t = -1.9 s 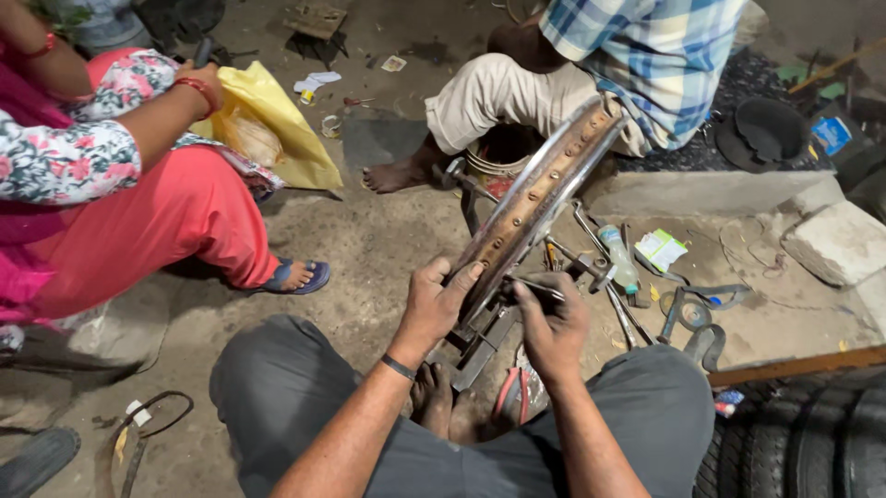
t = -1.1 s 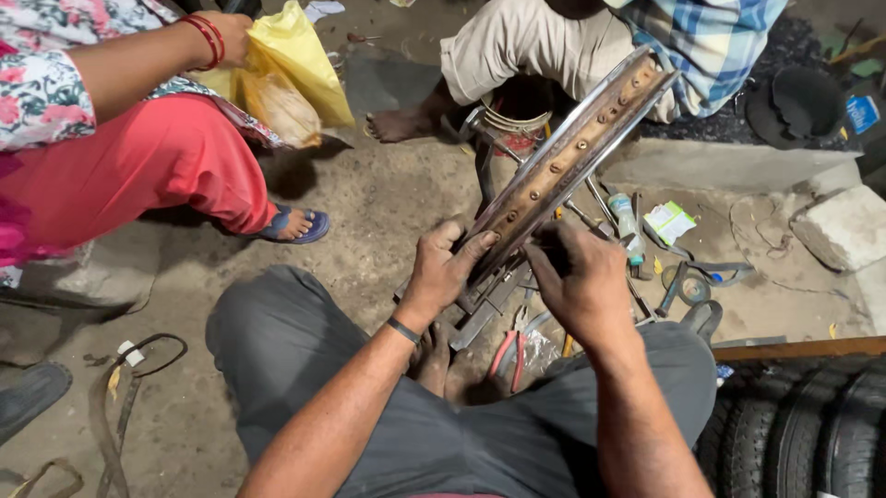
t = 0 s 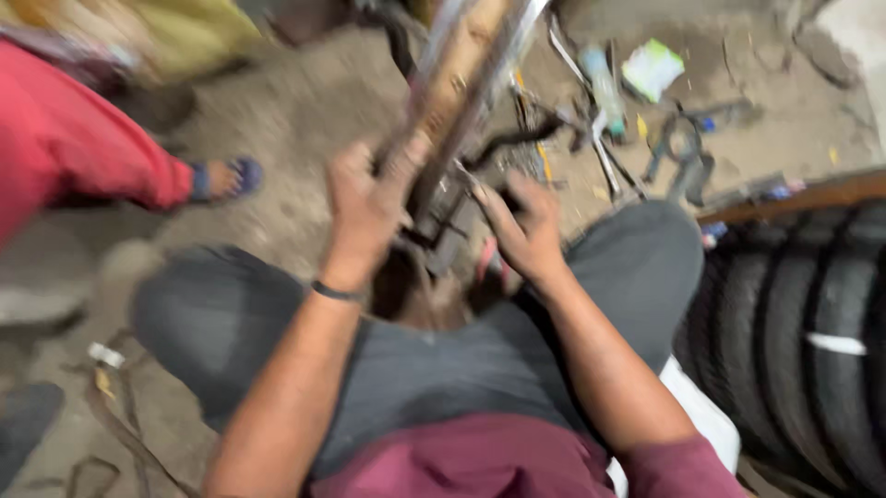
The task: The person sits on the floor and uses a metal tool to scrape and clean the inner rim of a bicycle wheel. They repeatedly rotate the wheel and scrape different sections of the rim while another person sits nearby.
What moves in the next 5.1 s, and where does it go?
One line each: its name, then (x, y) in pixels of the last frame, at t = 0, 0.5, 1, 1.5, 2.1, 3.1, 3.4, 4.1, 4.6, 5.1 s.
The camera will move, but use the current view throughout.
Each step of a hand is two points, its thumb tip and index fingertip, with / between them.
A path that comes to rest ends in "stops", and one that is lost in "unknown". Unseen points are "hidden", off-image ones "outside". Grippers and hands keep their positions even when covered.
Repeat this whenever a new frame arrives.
spoked metal wheel rim: (457, 86) (478, 26) (490, 21) (491, 18) (484, 16) (493, 9) (493, 5) (491, 18) stops
small metal spoke tool: (471, 180) (468, 168) (473, 159) hidden hidden hidden hidden (471, 148) (468, 150) (466, 155)
left hand: (424, 147)/(422, 150) (420, 135)/(406, 147) (431, 130)/(414, 150) (429, 130)/(415, 139) (424, 130)/(419, 132) (427, 125)/(417, 140) (432, 109)/(413, 136) (431, 130)/(422, 131) (431, 136)/(416, 150) (430, 138)/(402, 164)
right hand: (478, 194)/(488, 193) (457, 176)/(461, 168) (468, 162)/(472, 154) (464, 168)/(462, 168) (453, 157)/(457, 158) (459, 172)/(466, 165) (448, 159)/(441, 168) (476, 152)/(485, 136) (476, 161)/(481, 148) (456, 169)/(475, 155)

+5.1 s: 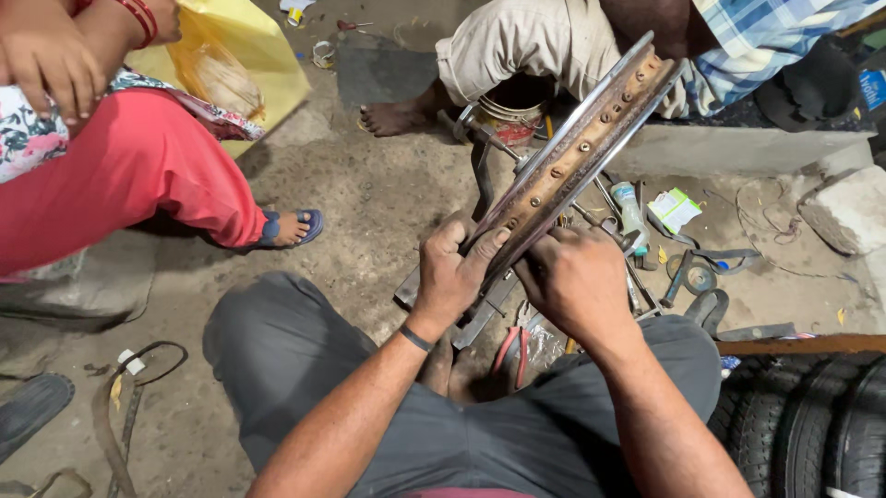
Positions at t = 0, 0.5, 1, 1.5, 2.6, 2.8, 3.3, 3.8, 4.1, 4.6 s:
small metal spoke tool: (531, 252) (525, 255) (520, 257) (533, 265) (522, 271) hidden hidden hidden hidden hidden
left hand: (505, 233)/(474, 248) (508, 224)/(477, 243) (503, 231)/(495, 225) (504, 232)/(494, 232) (502, 236)/(493, 235) (505, 234)/(488, 239) (510, 227)/(498, 228) (506, 237)/(485, 241) stops
right hand: (519, 261)/(536, 253) (496, 265)/(492, 266) (511, 262)/(525, 270) (528, 270)/(531, 268) (527, 274)/(533, 263) (521, 271)/(521, 261) (501, 259)/(490, 280) (528, 272)/(540, 257) (521, 269)/(532, 253) (519, 270)/(539, 264)

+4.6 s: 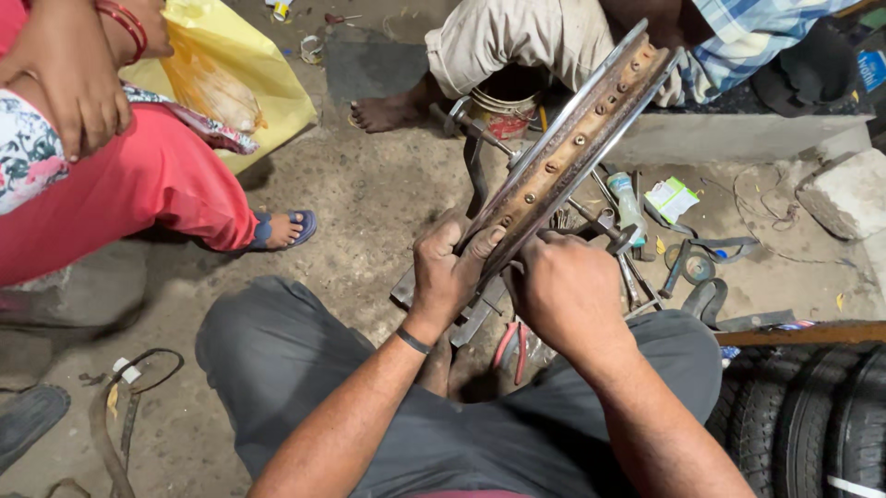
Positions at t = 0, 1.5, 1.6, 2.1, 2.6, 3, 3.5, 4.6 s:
spoked metal wheel rim: (565, 154) (552, 161) (554, 160) (552, 153) (562, 161) (545, 167) (481, 252) (481, 252)
small metal spoke tool: hidden (528, 300) (536, 319) (642, 248) (604, 230) (604, 234) (549, 300) (495, 308)
left hand: (503, 231)/(475, 240) (488, 235)/(486, 224) (488, 235)/(486, 224) (492, 233)/(485, 234) (580, 95)/(559, 103) (397, 286)/(401, 265) (468, 320)/(431, 244) (458, 324)/(423, 282)
right hand: (514, 267)/(534, 260) (523, 307)/(514, 305) (543, 331)/(532, 325) (613, 251)/(614, 233) (583, 234)/(608, 214) (580, 235)/(607, 218) (528, 297)/(544, 275) (482, 321)/(487, 312)

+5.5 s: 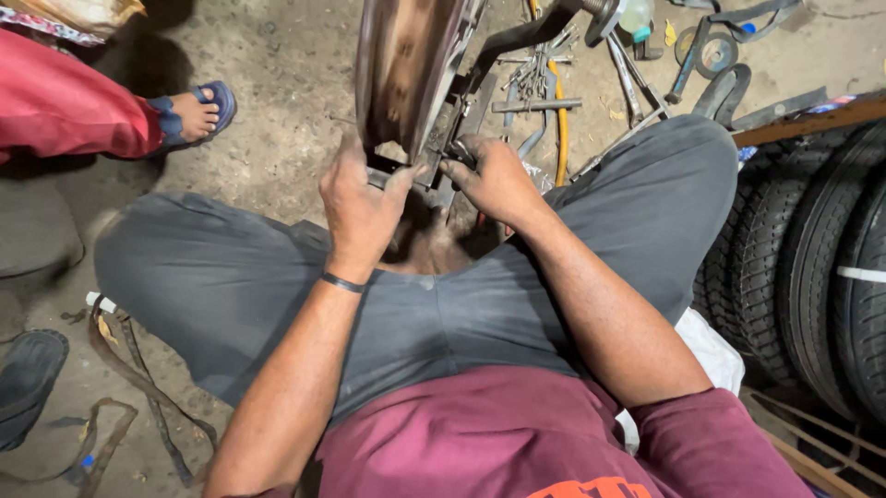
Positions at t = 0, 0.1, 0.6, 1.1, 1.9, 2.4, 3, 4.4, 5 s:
spoked metal wheel rim: (411, 66) (411, 66) (411, 66) (389, 59) outside outside outside outside outside
small metal spoke tool: (460, 154) (458, 156) (454, 153) (451, 146) (454, 96) (455, 115) hidden hidden hidden
left hand: (420, 160)/(372, 122) (420, 160)/(366, 114) (429, 145)/(362, 124) (372, 126)/(361, 106) (407, 100)/(401, 84) (414, 60)/(405, 57) (419, 62)/(409, 59) (427, 26)/(416, 33) (408, 39)/(400, 54)
right hand: (445, 168)/(451, 155) (445, 168)/(451, 153) (443, 166)/(453, 159) (461, 159)/(459, 131) (451, 110)/(466, 91) (448, 112)/(470, 131) (454, 84)/(474, 78) (563, 164)/(628, 88) (445, 102)/(482, 95)

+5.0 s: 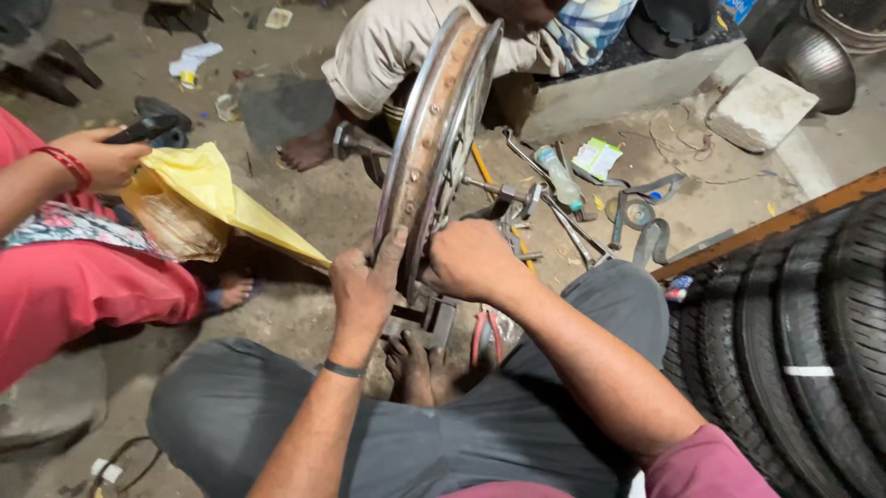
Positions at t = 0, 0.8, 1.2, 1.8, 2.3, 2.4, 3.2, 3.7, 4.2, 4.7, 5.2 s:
left hand: (400, 236)/(395, 243) (201, 297)/(196, 252) outside/(30, 253) outside/(2, 248) outside outside (235, 237)/(225, 215) (394, 245)/(394, 244) (403, 253)/(410, 247) (405, 240)/(403, 236) (405, 217)/(403, 222)
right hand: (428, 271)/(455, 264) (410, 281)/(419, 293) (405, 275)/(416, 287) (409, 273)/(415, 285) (408, 269)/(417, 285) (407, 270)/(417, 286) (403, 274)/(419, 287) (426, 259)/(430, 241) (443, 227)/(443, 206) (450, 245)/(459, 219) (435, 273)/(432, 293)

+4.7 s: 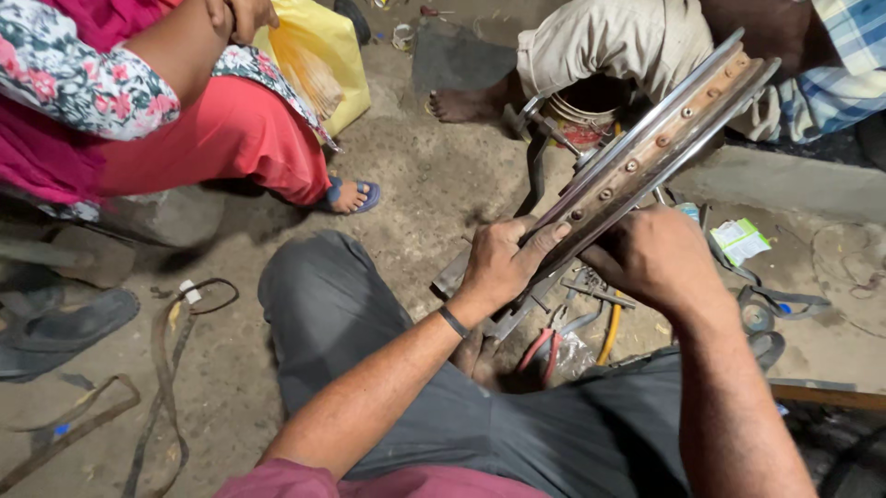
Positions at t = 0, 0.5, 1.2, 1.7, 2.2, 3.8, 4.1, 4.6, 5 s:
spoked metal wheel rim: (637, 163) (639, 154) (633, 161) (637, 161) (635, 167) (623, 164) (526, 267) stops
small metal spoke tool: hidden hidden hidden hidden (594, 255) hidden (539, 287) (541, 302) (541, 301)
left hand: (563, 232)/(553, 227) (579, 212)/(563, 214) (566, 224)/(554, 226) (572, 224)/(548, 235) (581, 216)/(555, 224) (503, 262)/(501, 245) (486, 265)/(484, 245) (486, 308)/(475, 263) (507, 312)/(479, 262)
right hand: (589, 256)/(609, 236) (550, 274)/(535, 290) (611, 231)/(622, 222) (592, 249)/(608, 223) (580, 259)/(598, 255) (625, 269)/(634, 260) (532, 296)/(542, 285) (526, 315)/(534, 304) (528, 317)/(535, 307)

